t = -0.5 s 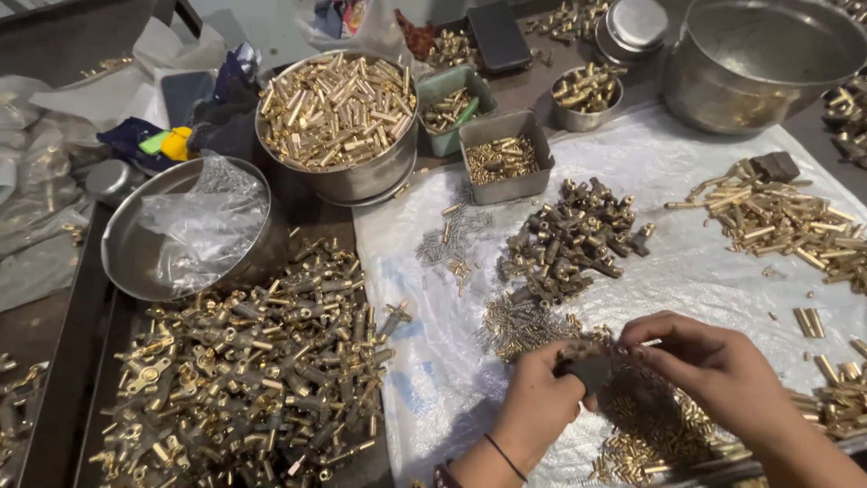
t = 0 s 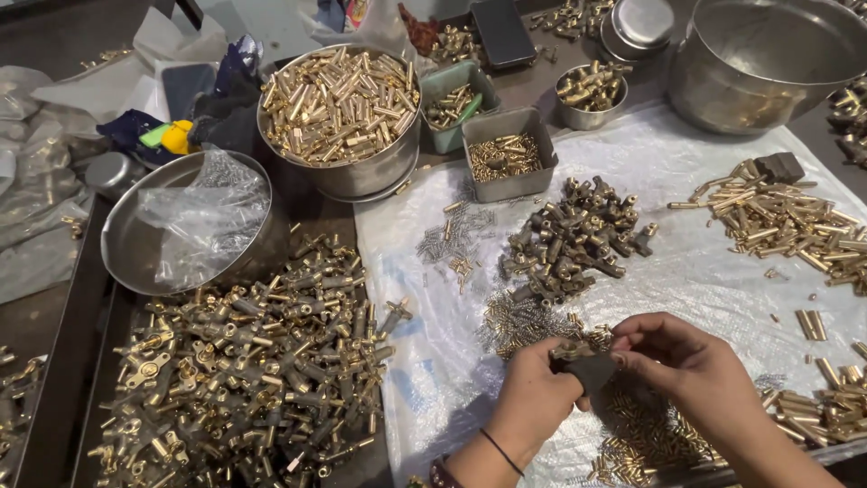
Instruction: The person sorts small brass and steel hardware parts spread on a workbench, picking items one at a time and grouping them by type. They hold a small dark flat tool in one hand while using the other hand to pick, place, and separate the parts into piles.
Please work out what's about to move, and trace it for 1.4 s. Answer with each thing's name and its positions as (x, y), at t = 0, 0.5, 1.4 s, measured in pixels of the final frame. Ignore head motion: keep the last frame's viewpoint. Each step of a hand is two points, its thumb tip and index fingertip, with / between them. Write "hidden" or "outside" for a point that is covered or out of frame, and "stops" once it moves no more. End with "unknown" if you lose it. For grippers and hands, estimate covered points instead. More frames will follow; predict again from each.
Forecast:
small dark flat tool with brass fitting: (588, 369) (599, 389) (586, 368)
left hand: (585, 378)/(597, 362) (602, 391)/(609, 365) (588, 375)/(605, 356)
right hand: (628, 357)/(621, 336) (616, 374)/(617, 360) (798, 318)/(809, 316)

